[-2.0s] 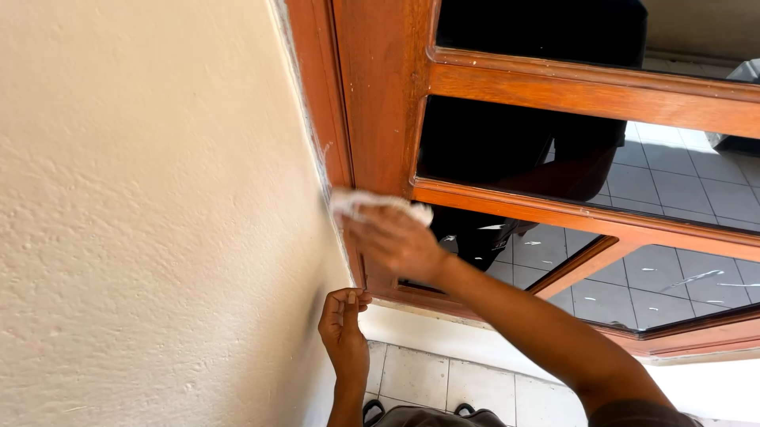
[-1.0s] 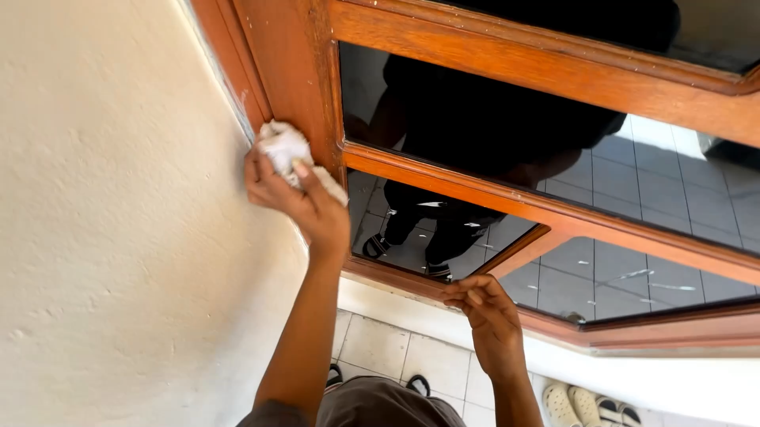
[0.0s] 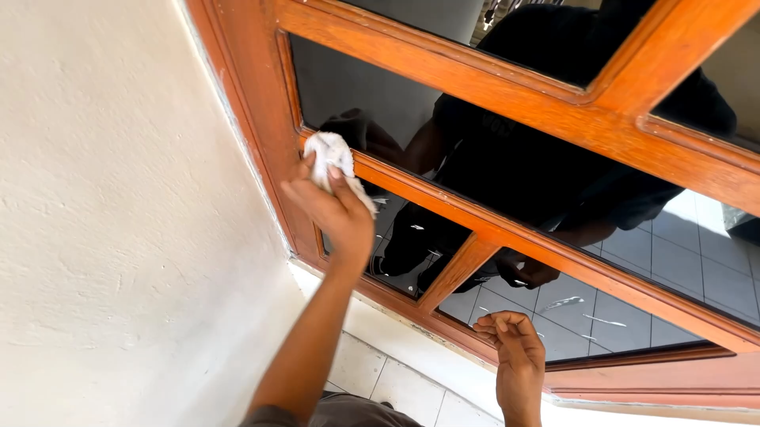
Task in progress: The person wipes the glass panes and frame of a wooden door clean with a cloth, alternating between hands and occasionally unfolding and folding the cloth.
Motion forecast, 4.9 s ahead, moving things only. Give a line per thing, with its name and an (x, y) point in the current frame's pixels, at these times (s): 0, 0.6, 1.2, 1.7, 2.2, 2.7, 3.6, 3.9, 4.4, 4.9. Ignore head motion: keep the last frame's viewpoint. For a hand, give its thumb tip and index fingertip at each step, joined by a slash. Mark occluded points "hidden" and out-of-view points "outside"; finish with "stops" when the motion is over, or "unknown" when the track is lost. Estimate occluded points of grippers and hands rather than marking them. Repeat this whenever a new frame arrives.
white cleaning cloth: (335, 168) (370, 192) (513, 325) (632, 300) (545, 244) (501, 229) (614, 279) (640, 305) (727, 357) (739, 333)
left hand: (345, 175)/(327, 155) (368, 193)/(350, 176) (506, 359)/(509, 348) (464, 288)/(472, 256) (443, 277)/(461, 222) (432, 261)/(462, 222) (431, 270)/(444, 223) (405, 256)/(415, 220) (459, 314)/(461, 271) (507, 320)/(504, 280)
right hand: (504, 323)/(493, 319) (495, 334)/(485, 331) (545, 352)/(526, 309) (598, 308)/(635, 299) (511, 266)/(530, 242) (473, 259)/(477, 231) (565, 297)/(587, 275) (620, 314)/(641, 310) (699, 364)/(731, 357) (729, 346)/outside

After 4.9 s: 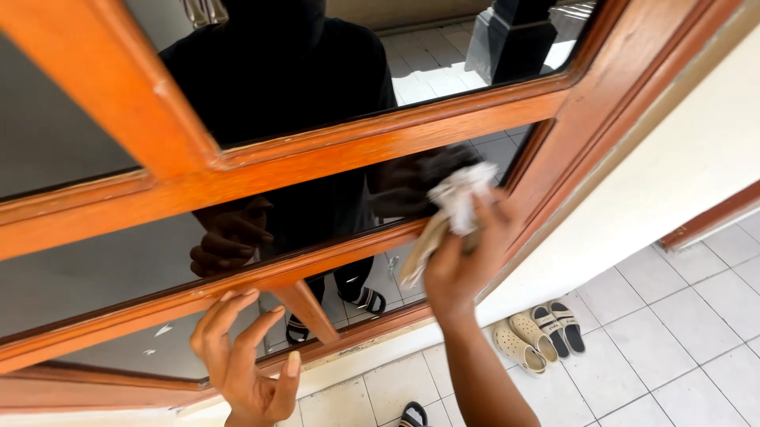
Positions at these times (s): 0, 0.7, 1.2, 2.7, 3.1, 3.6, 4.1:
white cleaning cloth: (452, 208) (272, 238) (257, 232) (317, 209) (292, 234) (362, 218) (386, 186)
left hand: (297, 346)/(277, 308) (152, 357)/(161, 330) (159, 350)/(164, 321) (210, 336)/(202, 307) (218, 338)/(212, 309) (219, 332)/(208, 313) (214, 343)/(208, 323)
right hand: (457, 219)/(473, 192) (307, 249)/(284, 235) (266, 248)/(233, 239) (289, 228)/(284, 238) (240, 272)/(248, 267) (334, 229)/(336, 240) (351, 195)/(351, 193)

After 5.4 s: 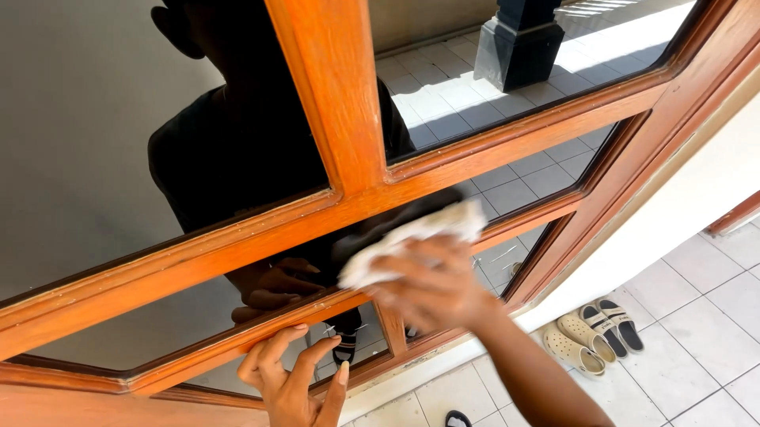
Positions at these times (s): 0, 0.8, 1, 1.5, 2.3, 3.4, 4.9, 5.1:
white cleaning cloth: (413, 241) (499, 209) (493, 219) (494, 222) (526, 246) (603, 241) (560, 266) (592, 221)
left hand: (345, 368)/(336, 344) (378, 374)/(367, 351) (386, 375)/(375, 355) (389, 387)/(377, 365) (403, 387)/(397, 358) (507, 364)/(499, 347) (532, 359)/(528, 347) (535, 360)/(533, 345)
right hand: (388, 289)/(382, 280) (448, 250)/(449, 231) (450, 250)/(445, 233) (458, 251)/(458, 224) (497, 259)/(510, 247) (579, 258)/(612, 232) (571, 265)/(579, 255) (545, 257)/(592, 215)

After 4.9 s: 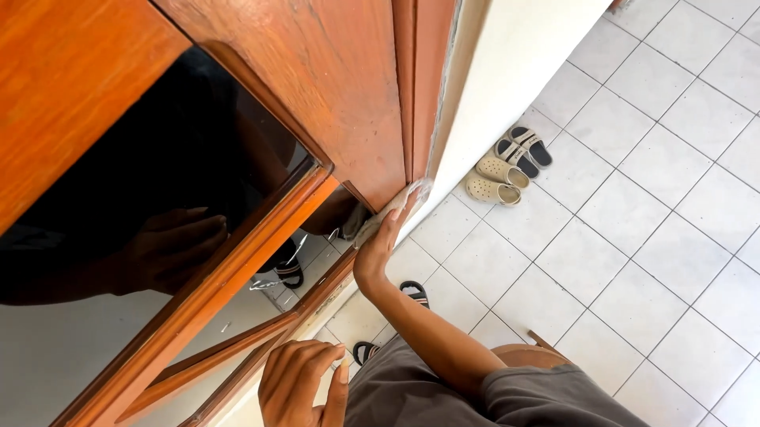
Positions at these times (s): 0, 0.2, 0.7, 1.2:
white cleaning cloth: (394, 211) (367, 191) (362, 175) (413, 164)
left hand: (342, 360)/(339, 347) (342, 363)/(338, 348) (336, 387)/(321, 353) (308, 396)/(309, 363)
right hand: (398, 213)/(415, 188) (331, 249)/(360, 188) (338, 249)/(358, 168) (388, 187)/(384, 174)

